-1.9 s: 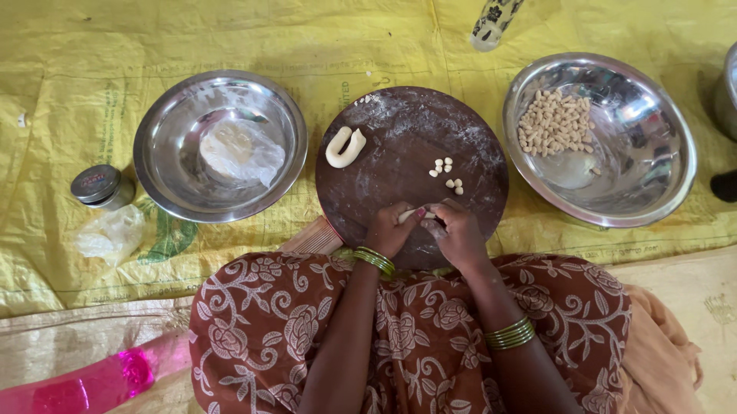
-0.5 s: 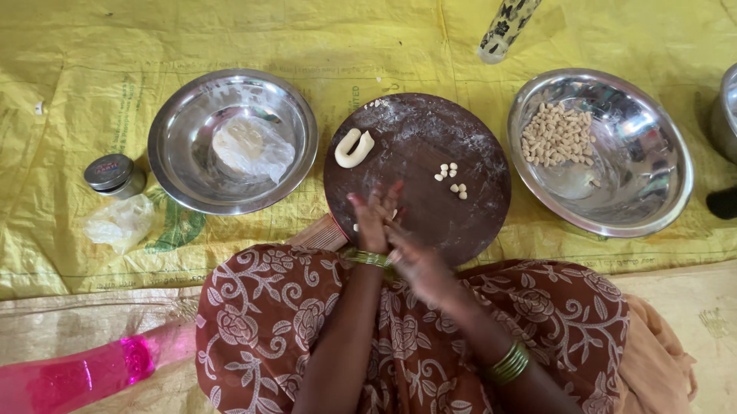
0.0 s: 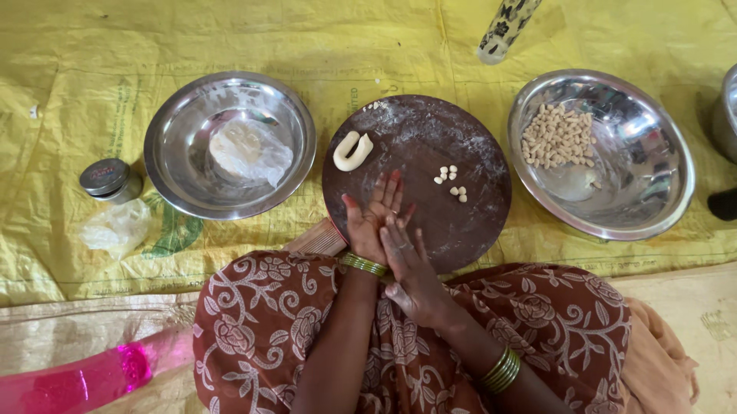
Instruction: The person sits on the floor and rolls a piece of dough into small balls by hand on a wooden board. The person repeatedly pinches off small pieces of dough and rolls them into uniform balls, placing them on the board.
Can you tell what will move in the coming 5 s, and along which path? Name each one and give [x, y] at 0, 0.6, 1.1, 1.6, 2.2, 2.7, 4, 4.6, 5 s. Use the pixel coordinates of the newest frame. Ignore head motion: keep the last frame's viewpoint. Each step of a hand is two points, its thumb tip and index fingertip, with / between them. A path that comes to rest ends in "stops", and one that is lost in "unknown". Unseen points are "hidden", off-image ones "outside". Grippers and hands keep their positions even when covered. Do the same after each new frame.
small dough ball: hidden hidden hidden [446, 224] [436, 225] [438, 223] [431, 219] [439, 218] [502, 179]
left hand: [344, 196]/[389, 173] [378, 193]/[405, 180] [355, 192]/[383, 176] [440, 230]/[447, 208] [432, 220]/[440, 214] [434, 222]/[442, 212] [402, 199]/[406, 202] [397, 198]/[401, 199] [393, 199]/[403, 202]
right hand: [388, 287]/[387, 225] [399, 274]/[384, 226] [405, 242]/[399, 233] [456, 225]/[447, 222] [443, 227]/[434, 222] [444, 225]/[437, 220] [443, 218]/[435, 218] [442, 220]/[441, 206] [509, 173]/[494, 176]

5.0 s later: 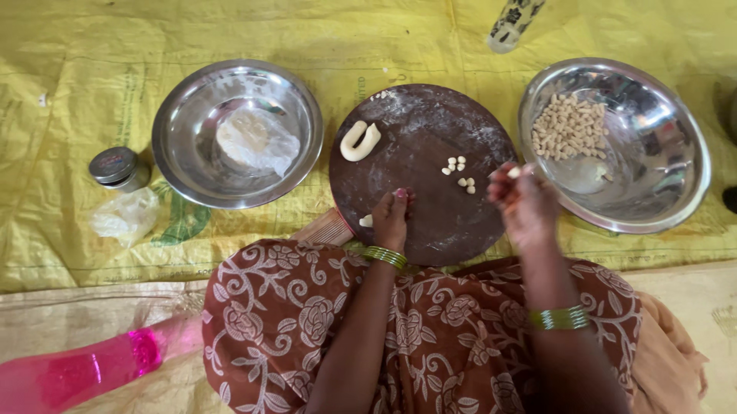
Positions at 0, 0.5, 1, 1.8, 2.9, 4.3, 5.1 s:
short tapered strip of dough: [366, 221] [366, 221] [366, 221] [377, 221] [414, 216] [429, 219] [422, 227]
small dough ball: [514, 173] [487, 180] hidden hidden [442, 206] hidden [438, 221]
left hand: [400, 191]/[411, 195] [408, 195]/[415, 196] [419, 206]/[416, 204] [417, 212]/[418, 204] [411, 198]/[421, 199] [430, 228]/[427, 211] [429, 219]/[428, 224]
right hand: [522, 166]/[506, 169] [497, 170]/[484, 177] [492, 177]/[493, 170] [436, 218]/[431, 209] [455, 199]/[447, 194] [431, 223]/[426, 206] [436, 229]/[438, 218]

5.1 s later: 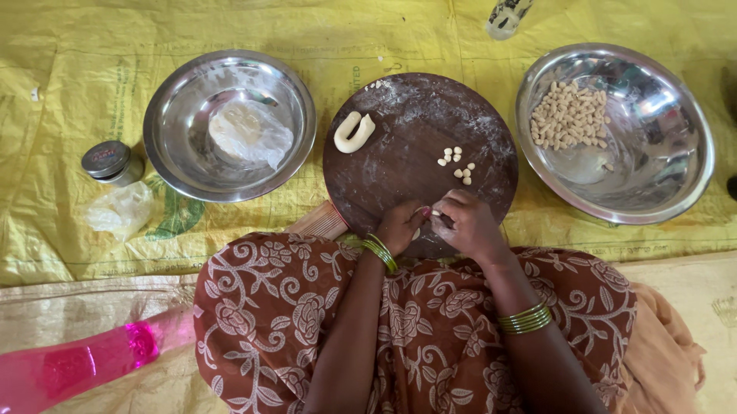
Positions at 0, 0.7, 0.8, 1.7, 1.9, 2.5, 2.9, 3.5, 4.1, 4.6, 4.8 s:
short tapered strip of dough: [419, 219] [408, 214] [395, 197] [409, 208] stops
small dough ball: [436, 213] [458, 184] [465, 185] [505, 175] [511, 173] [507, 174] [499, 178] [494, 179] [491, 178] [497, 176] [502, 176]
left hand: [427, 210]/[426, 216] [403, 189]/[402, 192] [393, 183]/[391, 186] [406, 203]/[394, 200] [415, 206]/[403, 202] [411, 203]/[401, 195] [401, 202]/[399, 195] [401, 203]/[399, 193] [406, 200]/[404, 192] [397, 202]/[396, 192] [393, 197]/[396, 189]
right hand: [435, 220]/[436, 209] [477, 183]/[463, 182] [477, 183]/[468, 181] [506, 178]/[508, 166] [516, 170]/[504, 171] [512, 170]/[504, 171] [501, 176]/[501, 169] [499, 171]/[485, 173] [501, 177]/[494, 173] [506, 176]/[502, 169] [509, 173]/[506, 168]

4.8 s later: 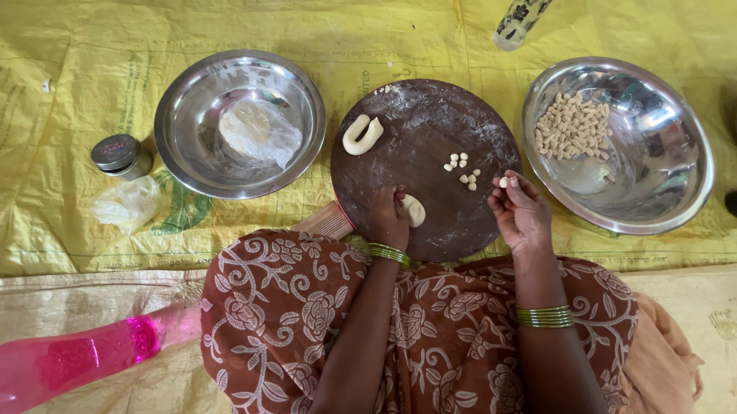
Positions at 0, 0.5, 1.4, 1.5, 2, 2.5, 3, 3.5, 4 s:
small dough ball: [504, 182] [502, 191] hidden hidden hidden hidden [456, 206] [474, 194] [401, 212]
left hand: [397, 200]/[400, 192] [408, 200]/[401, 183] [386, 198]/[390, 189] [388, 202]/[391, 188] [425, 241]/[420, 180] [426, 223]/[427, 200] [425, 214]/[429, 202] [437, 225]/[434, 181] [348, 184]/[386, 157]
right hand: [512, 179]/[508, 174] [507, 184]/[504, 184] [428, 213]/[416, 193] [427, 218]/[404, 198] [435, 221]/[429, 204] [436, 227]/[432, 217] [462, 202]/[461, 197] [476, 197]/[473, 186] [415, 223]/[401, 216]

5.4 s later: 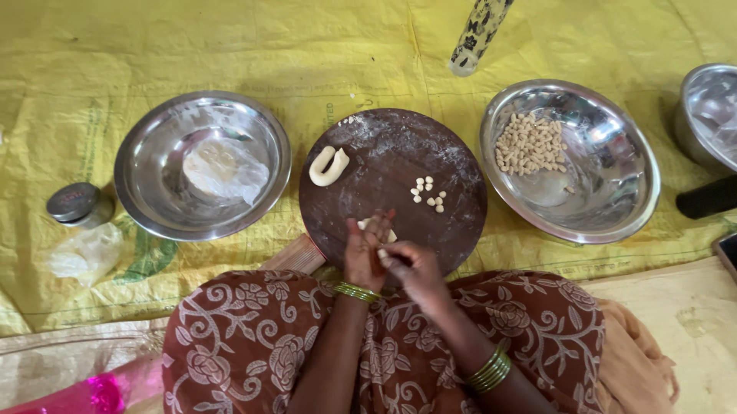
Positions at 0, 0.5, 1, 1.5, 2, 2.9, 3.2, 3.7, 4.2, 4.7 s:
small dough ball: [382, 253] [411, 245] [407, 245] [428, 237] [428, 241] [432, 235] [432, 236] [428, 241] [425, 238] [428, 225]
left hand: [345, 220]/[380, 211] [406, 242]/[411, 235] [369, 224]/[377, 224] [380, 234]/[386, 230] [384, 236]/[389, 233] [391, 236]/[395, 233] [392, 236]/[397, 233] [395, 239]/[400, 237] stops
right hand: [385, 260]/[381, 252] [420, 239]/[419, 231] [416, 243]/[417, 233] [434, 233]/[427, 231] [431, 239]/[428, 235] [433, 236]/[427, 228] [437, 234]/[426, 231] [433, 238]/[425, 235] [429, 238]/[423, 228] [428, 224]/[421, 219]

